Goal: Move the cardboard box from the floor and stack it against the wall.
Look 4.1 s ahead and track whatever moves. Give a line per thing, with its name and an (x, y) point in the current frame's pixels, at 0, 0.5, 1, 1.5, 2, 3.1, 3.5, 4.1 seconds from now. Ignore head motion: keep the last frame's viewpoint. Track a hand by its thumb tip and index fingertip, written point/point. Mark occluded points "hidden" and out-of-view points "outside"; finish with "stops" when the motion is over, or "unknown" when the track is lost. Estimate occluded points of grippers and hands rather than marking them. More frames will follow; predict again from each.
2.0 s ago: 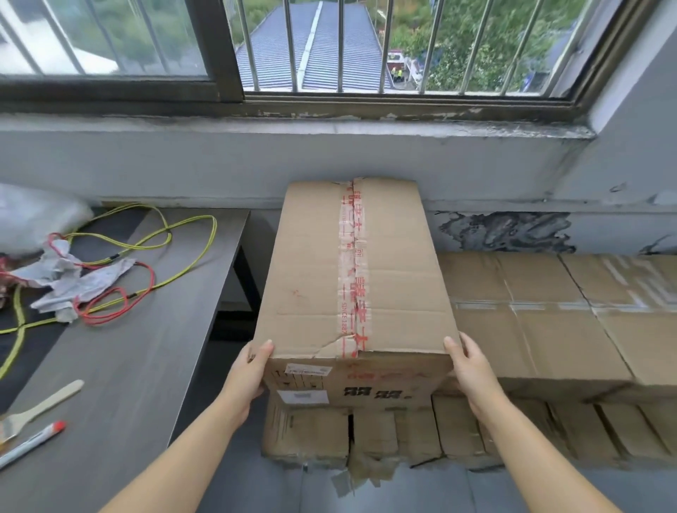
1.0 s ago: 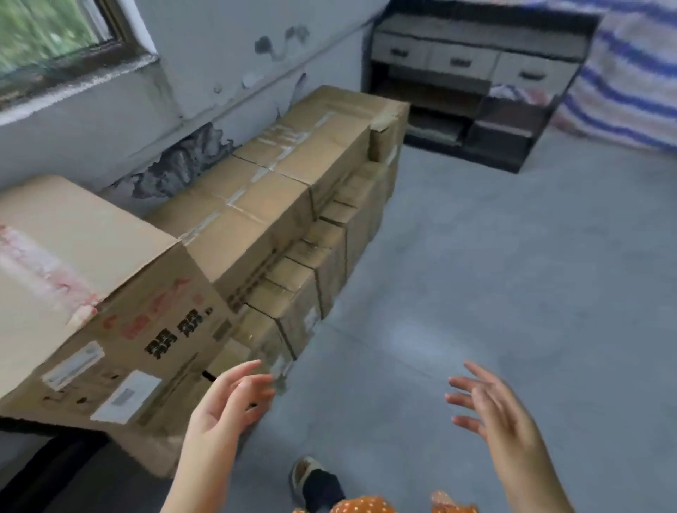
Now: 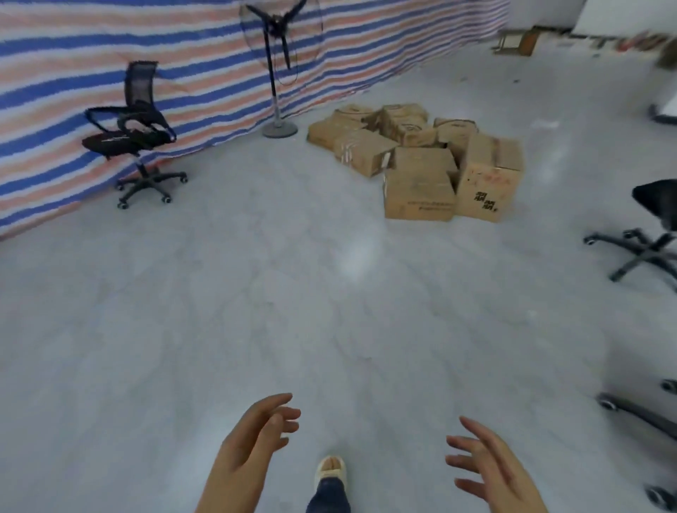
tall cardboard box with red-printed tape: (489, 178) (489, 178) (489, 178) (489, 178) (489, 178) (489, 178) (486, 175) (505, 166)
left hand: (274, 417)/(295, 405) (358, 239)/(371, 235) (462, 179)/(473, 175) (484, 142)/(491, 137) (498, 113)/(504, 109) (491, 123)/(489, 127) (472, 156)/(468, 162) (490, 129)/(490, 131)
right hand: (471, 443)/(453, 423) (491, 285)/(480, 275) (571, 199)/(564, 191) (570, 159)/(564, 153) (572, 130)/(568, 128) (545, 137)/(543, 141) (523, 167)/(524, 174) (546, 132)/(544, 138)

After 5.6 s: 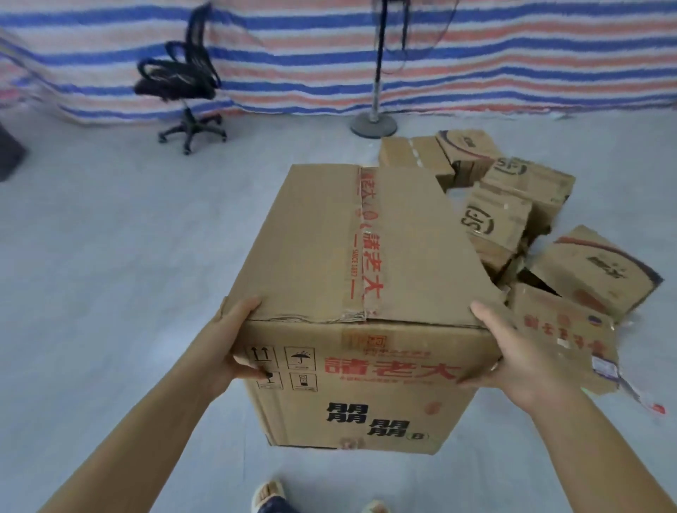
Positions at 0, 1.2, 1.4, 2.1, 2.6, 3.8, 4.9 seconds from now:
tall cardboard box with red-printed tape: (365, 296) outside outside outside hidden hidden hidden
right hand: (464, 313)/(463, 311) outside outside outside unknown

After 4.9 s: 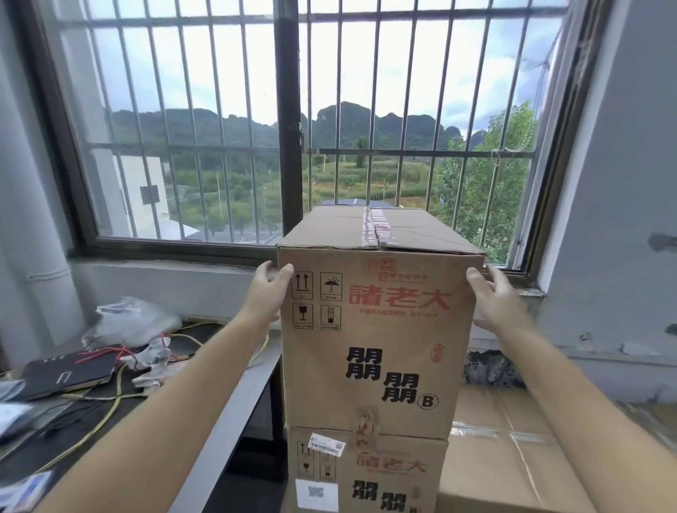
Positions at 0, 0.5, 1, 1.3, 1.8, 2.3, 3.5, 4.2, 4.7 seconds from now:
tall cardboard box with red-printed tape: (376, 323) (428, 483) stops
left hand: (286, 261)/(273, 260) outside/(273, 499) outside unknown
right hand: (470, 265)/(484, 261) outside unknown

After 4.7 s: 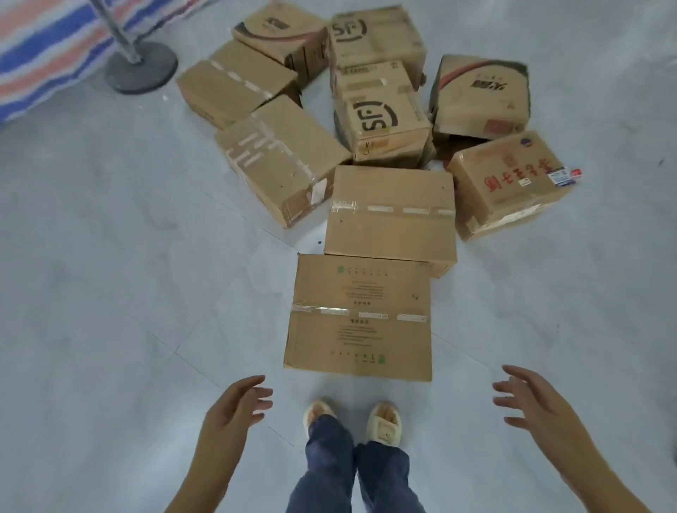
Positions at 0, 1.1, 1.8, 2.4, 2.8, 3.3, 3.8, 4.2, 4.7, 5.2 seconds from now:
flat cardboard box with green logos: (361, 316) (357, 343) (292, 362) outside outside outside outside hidden hidden hidden
left hand: (251, 391)/(267, 383) (267, 336)/(271, 348) outside outside unknown
right hand: (512, 380)/(499, 369) (447, 335)/(448, 347) (421, 290)/(430, 313) (97, 512)/outside outside outside unknown

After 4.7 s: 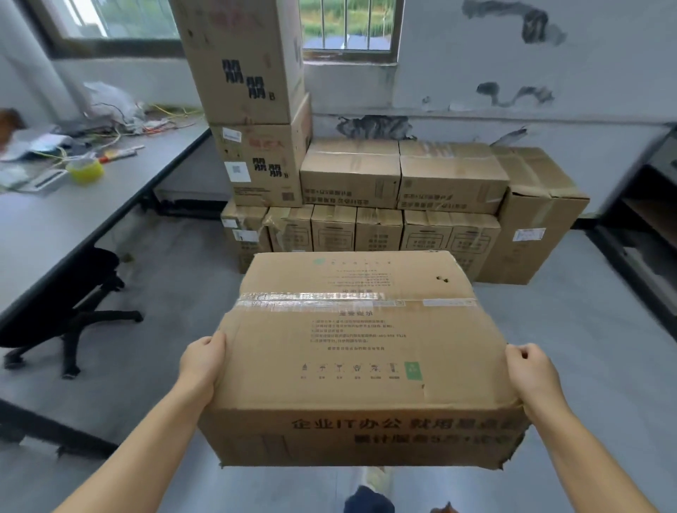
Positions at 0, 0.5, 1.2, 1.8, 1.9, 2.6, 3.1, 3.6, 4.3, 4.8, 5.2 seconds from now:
flat cardboard box with green logos: (362, 354) (364, 245) (386, 136) (358, 154) (355, 161) (354, 164) (365, 160) (365, 160) (365, 160) hidden hidden
left hand: (218, 335)/(221, 348) (258, 200)/(266, 209) (293, 87)/(294, 99) (307, 105)/(301, 114) (308, 112)/(301, 120) (309, 123)/(297, 125) (311, 95)/(312, 90) (286, 127)/(293, 119) (360, 161)/(370, 161) (473, 289)/(485, 297) outside
right hand: (514, 346)/(509, 363) (462, 191)/(461, 199) (439, 83)/(436, 89) (414, 111)/(412, 114) (410, 119)/(408, 121) (408, 126)/(406, 131) (394, 102)/(398, 99) (369, 143)/(371, 139) (403, 237)/(415, 233) (399, 499)/(426, 497) outside

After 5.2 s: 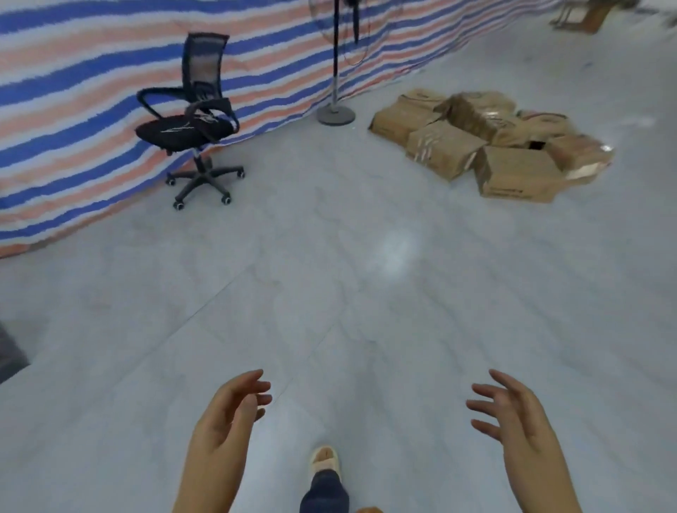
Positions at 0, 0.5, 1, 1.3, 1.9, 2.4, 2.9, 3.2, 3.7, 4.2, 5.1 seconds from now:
flat cardboard box with plain taped top: (518, 173) (518, 173) (518, 173) (518, 173) (518, 173) (518, 173) (518, 173) (518, 173) (518, 173) (519, 171) (548, 119)
left hand: (244, 401)/(265, 380) (315, 239)/(333, 228) (408, 156)/(422, 148) (442, 144)/(455, 137) (490, 92)/(500, 87) (553, 80)/(563, 74) (560, 63)/(566, 59) (557, 61)/(561, 59) (528, 124)/(521, 127) (494, 168)/(490, 173) (517, 104)/(521, 104)
right hand: (497, 396)/(486, 376) (514, 295)/(505, 278) (563, 183)/(557, 170) (577, 174)/(570, 162) (598, 122)/(595, 116) (658, 98)/(653, 93) (651, 77)/(648, 72) (642, 67)/(638, 68) (591, 129)/(589, 133) (562, 176)/(562, 181) (594, 111)/(596, 115)

